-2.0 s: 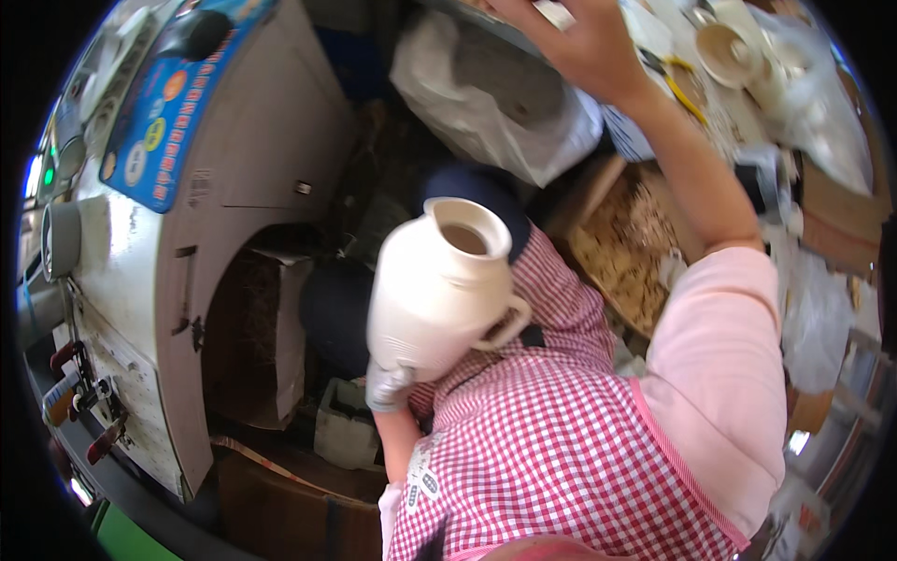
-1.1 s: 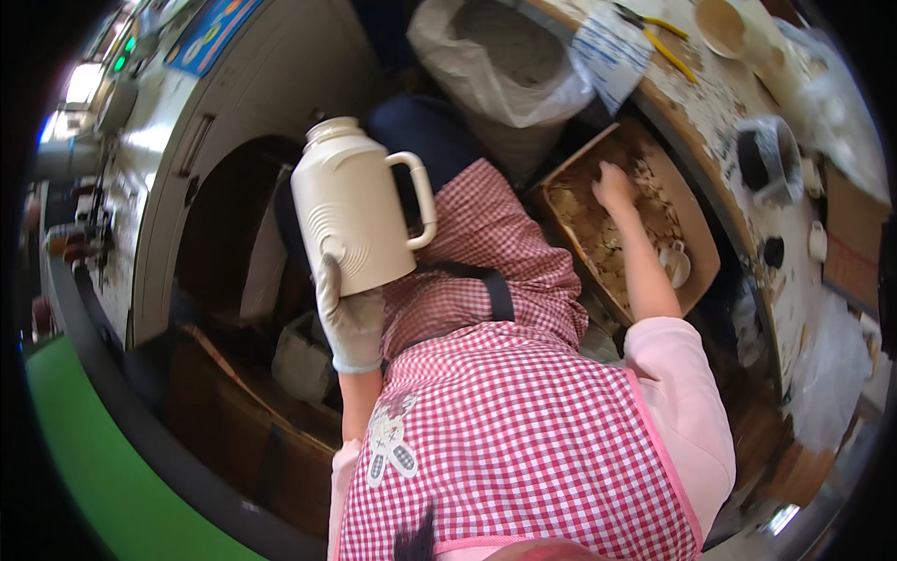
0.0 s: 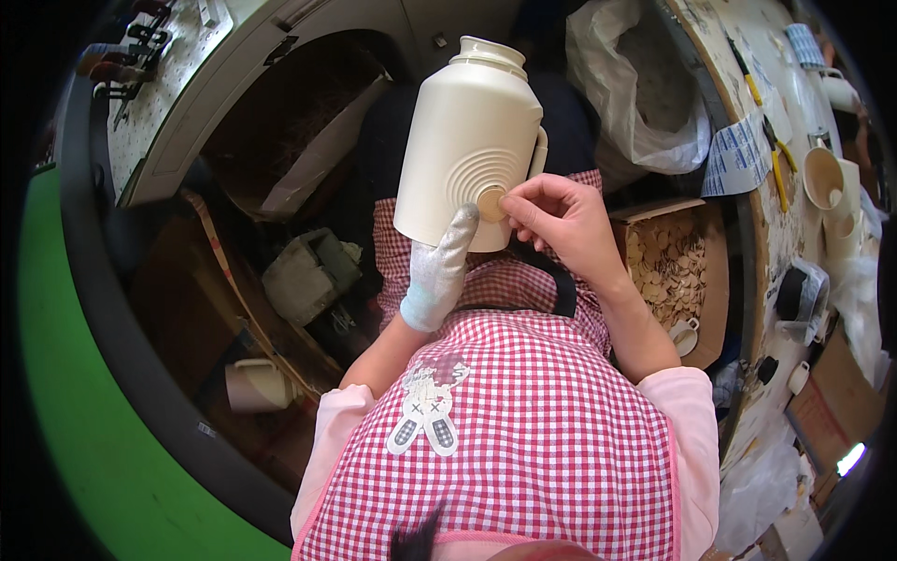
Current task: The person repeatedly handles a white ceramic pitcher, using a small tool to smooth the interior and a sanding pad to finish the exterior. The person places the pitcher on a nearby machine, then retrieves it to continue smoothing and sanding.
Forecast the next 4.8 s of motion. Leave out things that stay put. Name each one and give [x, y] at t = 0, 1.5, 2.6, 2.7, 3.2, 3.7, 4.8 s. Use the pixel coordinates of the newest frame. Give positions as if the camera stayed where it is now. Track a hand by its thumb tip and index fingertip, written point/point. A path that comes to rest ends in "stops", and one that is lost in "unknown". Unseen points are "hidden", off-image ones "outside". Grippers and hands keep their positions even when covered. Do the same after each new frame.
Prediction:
white pitcher: [467, 147] [458, 142] [454, 139] [453, 141] [450, 139] [442, 129] [135, 160]
small round tan disc: [492, 205] [453, 185] [437, 140] [447, 133] [454, 137] [455, 134] [246, 177]
yellow and black utility knife: [746, 73] [746, 73] [676, 112] hidden hidden hidden [537, 38]
left hand: [466, 208]/[466, 183] [442, 213]/[441, 176] [414, 168]/[432, 139] [414, 161]/[436, 135] [432, 164]/[440, 141] [445, 165]/[452, 150] [194, 198]/[162, 175]
right hand: [506, 201]/[502, 201] [470, 187]/[509, 183] [672, 36]/[648, 41] [553, 140]/[521, 111] [525, 181]/[470, 135] [516, 178]/[485, 137] [555, 3]/outside

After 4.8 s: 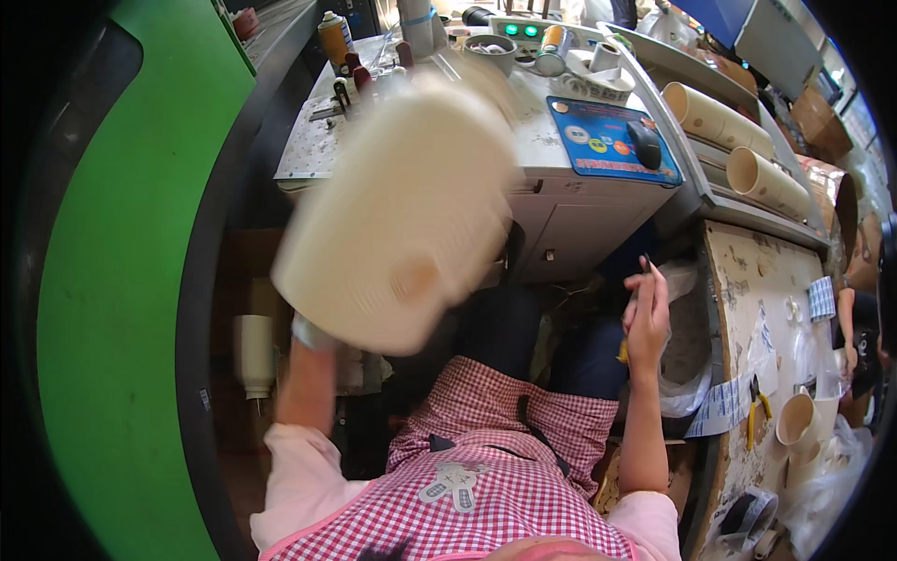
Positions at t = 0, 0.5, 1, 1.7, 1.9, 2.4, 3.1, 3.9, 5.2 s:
white pitcher: [399, 210] [352, 30] [354, 46] hidden hidden hidden [362, 49] stops
white pitcher: [255, 353] [255, 353] [255, 353] [255, 353] [260, 343] [261, 348] [528, 387] [477, 344] [452, 366]
yellow and black utility knife: [634, 316] [616, 312] [612, 307] [614, 405] [567, 418] [529, 435] [614, 382] [571, 375] [519, 444]
left hand: [369, 254]/[355, 213] [317, 34]/[311, 37] [318, 54]/[318, 58] [267, 302]/[259, 295] [252, 349]/[243, 343] [263, 315]/[258, 305] [460, 426]/[470, 414] [484, 392]/[479, 361] [493, 412]/[492, 406]
right hand: [646, 281]/[643, 259] [616, 321]/[618, 306] [613, 319]/[615, 305] [634, 365]/[621, 351] [587, 387]/[575, 371] [531, 415]/[526, 398] [607, 369]/[601, 348] [582, 392]/[572, 365] [495, 422]/[506, 447]

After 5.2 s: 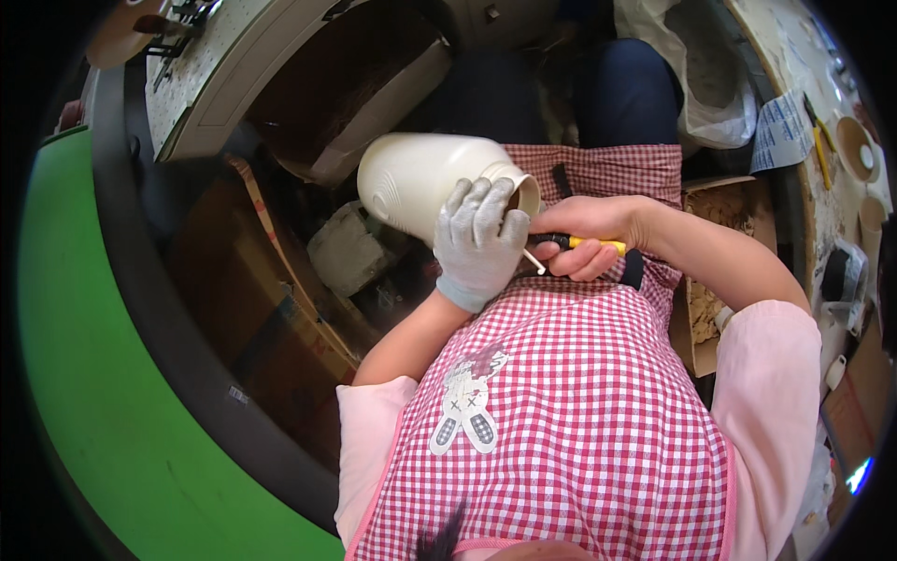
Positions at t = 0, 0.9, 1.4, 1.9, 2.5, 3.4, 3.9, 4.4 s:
white pitcher: [435, 185] [324, 74] [419, 121] [459, 53] [526, 155] [579, 48] [573, 110] [569, 127]
yellow and black utility knife: [568, 241] [783, 53] [792, 82] stops
left hand: [514, 214]/[509, 207] [285, 116]/[231, 144] [308, 132]/[312, 131] [517, 154]/[357, 23] [571, 226]/[526, 97] [428, 79]/[484, 80] [521, 151]/[541, 120] [498, 172]/[526, 137]
right hand: [524, 226]/[553, 253] [777, 56]/[779, 44] [685, 63]/[687, 70] [690, 57]/[683, 50] [565, 218]/[539, 184] outside unknown

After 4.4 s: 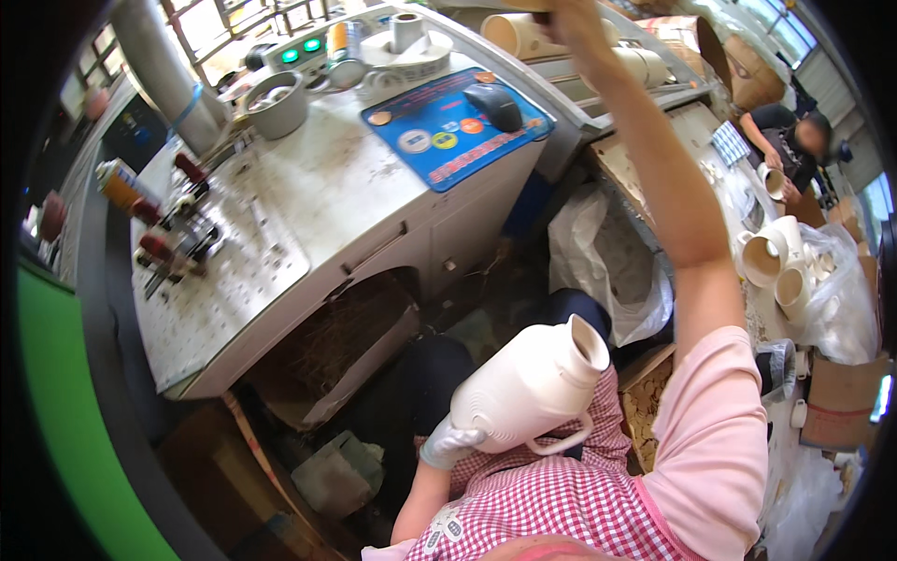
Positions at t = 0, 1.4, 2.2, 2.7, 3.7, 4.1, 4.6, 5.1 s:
white pitcher: [533, 4] [624, 86] hidden hidden hidden hidden hidden hidden
white pitcher: [530, 386] [541, 375] [501, 379] [510, 391] [517, 389] stops
small round tan disc: hidden hidden hidden [651, 366] [540, 420] stops
left hand: [482, 435]/[494, 392] [504, 417]/[507, 396] [492, 445]/[472, 414] [477, 430]/[483, 405] [526, 427]/[515, 405] [526, 428]/[514, 405] [517, 422]/[510, 402] [514, 425]/[510, 407]
right hand: outside/[533, 7] [638, 58]/[640, 57] [651, 378]/[652, 375] [654, 366]/[649, 362] [540, 416]/[552, 415] stops

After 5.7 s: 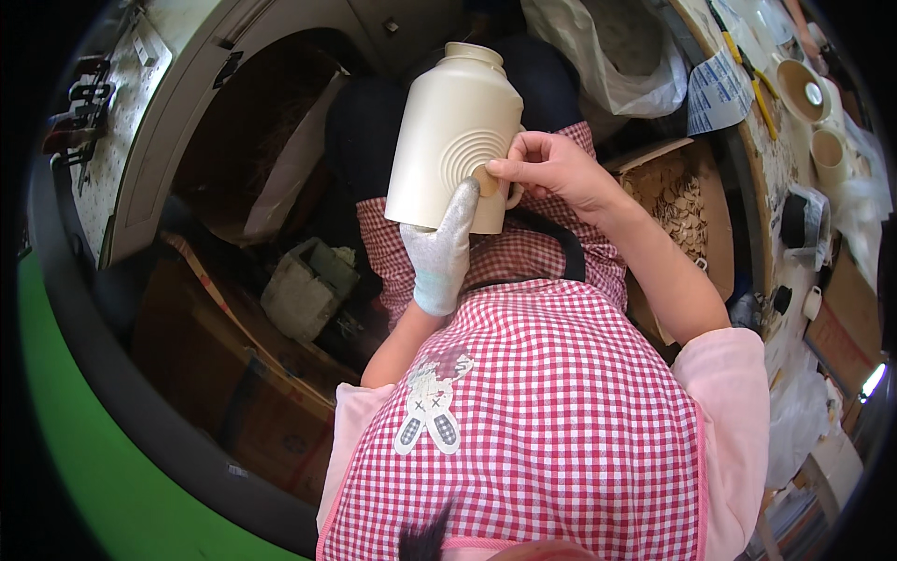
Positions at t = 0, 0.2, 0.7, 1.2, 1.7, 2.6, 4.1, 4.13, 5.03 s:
white pitcher: [454, 143] [446, 138] [445, 133] [453, 125] [435, 121] [438, 119] hidden hidden hidden
small round tan disc: [484, 180] [466, 178] [437, 168] [425, 158] [444, 127] [469, 111] hidden hidden hidden
yellow and black utility knife: [726, 35] [726, 35] [726, 35] [700, 6] [496, 120] [661, 190] outside outside [713, 6]
left hand: [472, 187]/[450, 162] [454, 184]/[435, 165] [443, 180]/[423, 153] [425, 166]/[419, 139] [422, 162]/[430, 138] [467, 140]/[464, 124] [53, 305]/[49, 300] unknown
right hand: [491, 166]/[518, 176] [470, 168]/[507, 162] [451, 169]/[495, 149] [700, 9]/[700, 0] [534, 119]/[499, 93] [545, 157]/[477, 109] outside outside [526, 62]/[517, 48]

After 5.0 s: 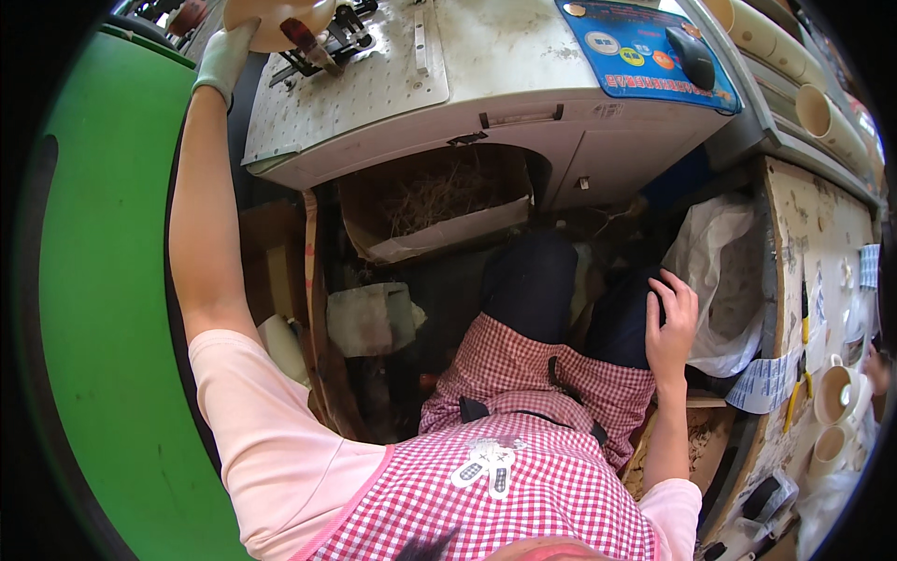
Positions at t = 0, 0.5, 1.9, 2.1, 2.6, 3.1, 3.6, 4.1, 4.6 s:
white pitcher: [278, 17] hidden outside stops
white pitcher: [285, 351] [285, 351] [581, 332] [524, 331] [497, 308] [483, 283] [468, 284] [477, 293] [474, 223]
yellow and black utility knife: [805, 311] [805, 311] [805, 311] [805, 311] [800, 288] [578, 329] [557, 344] [565, 415] [616, 353]
left hand: [256, 19]/[254, 27] [306, 241]/[309, 226] [499, 379]/[509, 353] [573, 364]/[595, 309] [544, 327]/[541, 305] [512, 373]/[500, 346] [530, 385]/[527, 374] [528, 399]/[525, 389] [510, 312]/[490, 302]
right hand: [656, 296]/[657, 282] [659, 336]/[660, 317] [648, 365]/[669, 282] [586, 370]/[633, 278] [802, 298]/[804, 296] [615, 356]/[611, 327] [551, 352]/[566, 353] [537, 387]/[547, 414] [633, 340]/[614, 361]

